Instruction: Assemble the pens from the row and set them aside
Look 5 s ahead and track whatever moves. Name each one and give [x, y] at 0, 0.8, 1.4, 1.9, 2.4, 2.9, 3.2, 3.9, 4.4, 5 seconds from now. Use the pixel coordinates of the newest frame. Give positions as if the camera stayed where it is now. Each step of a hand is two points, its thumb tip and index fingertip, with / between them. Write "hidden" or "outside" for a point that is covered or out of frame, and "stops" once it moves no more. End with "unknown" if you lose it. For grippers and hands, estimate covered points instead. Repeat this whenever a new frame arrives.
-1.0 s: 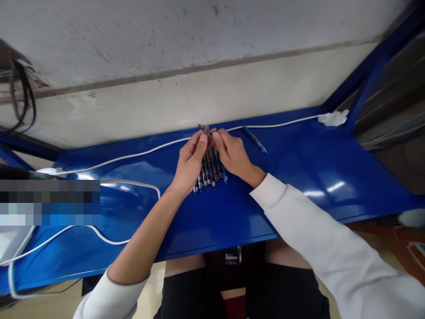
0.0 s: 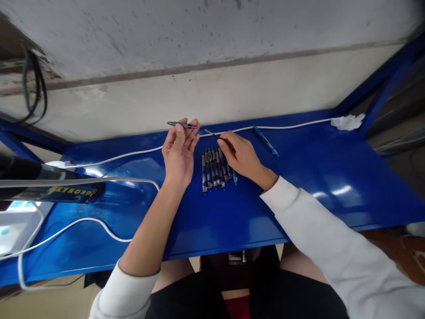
black gel pen with grey grip: [187, 126] [190, 128] [194, 129] [196, 132] [190, 131] [194, 132] [206, 138] [188, 132] [193, 134] [199, 136]
left hand: [180, 124]/[188, 122] [183, 125]/[190, 122] [195, 129]/[195, 123] [205, 134]/[198, 125] [194, 129]/[193, 129] [204, 133]/[201, 128] [217, 139]/[212, 134] [185, 127]/[184, 131] [189, 128]/[190, 131] [201, 131]/[199, 130]
right hand: [219, 143]/[219, 144] [218, 144]/[215, 144] [217, 144]/[215, 144] [217, 144]/[215, 146] [218, 144]/[215, 144] [216, 145]/[214, 147] [215, 145]/[216, 150] [219, 142]/[226, 140] [222, 141]/[226, 138] [216, 146]/[219, 147]

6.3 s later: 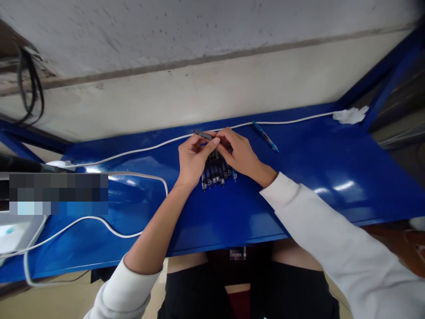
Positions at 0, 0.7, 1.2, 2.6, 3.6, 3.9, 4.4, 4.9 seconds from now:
black gel pen with grey grip: [212, 139] [207, 136] stops
left hand: [222, 140]/[216, 134] [216, 136]/[213, 133] [214, 135]/[211, 133] [211, 133]/[209, 133] [209, 132]/[211, 133] [208, 132]/[210, 134] [206, 130]/[208, 139] [207, 131]/[211, 133]
right hand: [214, 144]/[211, 140] [214, 143]/[213, 142] [214, 144]/[215, 140] [216, 141]/[213, 142] [215, 143]/[214, 143] [214, 144]/[215, 141] [213, 141]/[212, 145] [216, 133]/[216, 148]

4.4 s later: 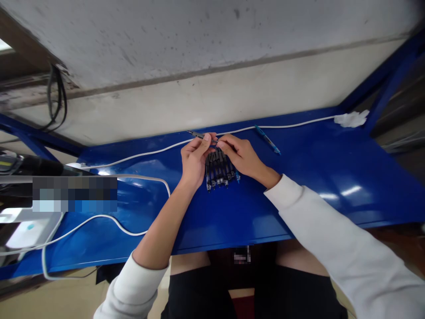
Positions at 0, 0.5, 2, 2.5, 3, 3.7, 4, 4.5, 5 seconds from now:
black gel pen with grey grip: [210, 140] [210, 139] [254, 142] [256, 139] [340, 134] [289, 147] [282, 147] [283, 159] [282, 162]
light blue gel pen: [268, 140] [268, 140] [268, 140] [268, 140] [268, 140] [268, 140] [269, 141] [278, 160] [280, 167]
left hand: [211, 134]/[213, 142] [212, 135]/[216, 137] [190, 128]/[202, 134] [216, 152]/[223, 149] [217, 153]/[212, 147] [207, 156]/[212, 149] [208, 158]/[210, 149] stops
right hand: [218, 144]/[217, 148] [221, 137]/[221, 151] [265, 113]/[266, 134] [269, 103]/[270, 127] [347, 127]/[330, 130] [281, 157]/[278, 145] [272, 149]/[275, 148] [282, 170]/[290, 177] [285, 179]/[290, 180]

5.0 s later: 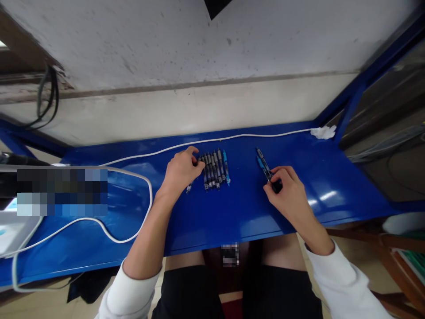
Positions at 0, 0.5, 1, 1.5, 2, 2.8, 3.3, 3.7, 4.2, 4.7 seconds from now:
black gel pen with grey grip: [193, 175] [203, 150] [198, 147] [204, 151] [209, 149] [210, 147] [208, 148] stops
left hand: [200, 163]/[200, 154] [194, 140]/[192, 140] [188, 135]/[189, 136] [192, 136]/[199, 138] [194, 137]/[200, 139] [197, 139]/[200, 137] [198, 139]/[200, 139] [199, 139]/[199, 142] stops
right hand: [269, 182]/[273, 183] [246, 152]/[247, 157] [204, 142]/[205, 158] [206, 146]/[205, 161] [205, 151]/[208, 159] [209, 150]/[211, 160] [206, 152]/[207, 156] stops

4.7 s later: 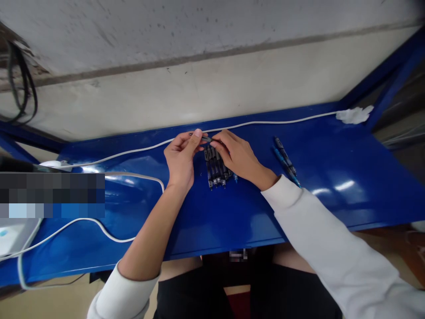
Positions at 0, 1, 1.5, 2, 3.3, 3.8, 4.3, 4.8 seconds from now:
black gel pen with grey grip: [207, 138] [193, 130] [180, 131] [183, 130] [196, 132] [200, 135] [174, 131] [189, 133]
left hand: [202, 129]/[200, 137] [188, 124]/[186, 132] [161, 121]/[166, 125] [165, 121]/[172, 124] [205, 133]/[195, 127] [209, 136]/[198, 129] [171, 128]/[166, 130] [191, 130]/[185, 125]
right hand: [212, 143]/[213, 146] [216, 142]/[215, 143] [217, 141]/[217, 143] [214, 143]/[214, 146] [213, 143]/[213, 145] [210, 145]/[218, 150] [215, 138]/[220, 138] [212, 143]/[216, 148]

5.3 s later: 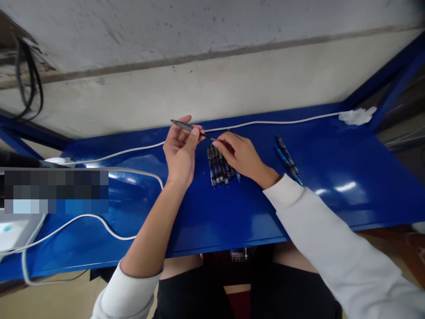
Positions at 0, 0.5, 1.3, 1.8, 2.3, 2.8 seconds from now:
black gel pen with grey grip: [195, 131] [213, 138] [211, 137] stops
left hand: [202, 128]/[192, 118] [222, 139]/[215, 132] [221, 138]/[213, 133] [218, 137]/[214, 134] stops

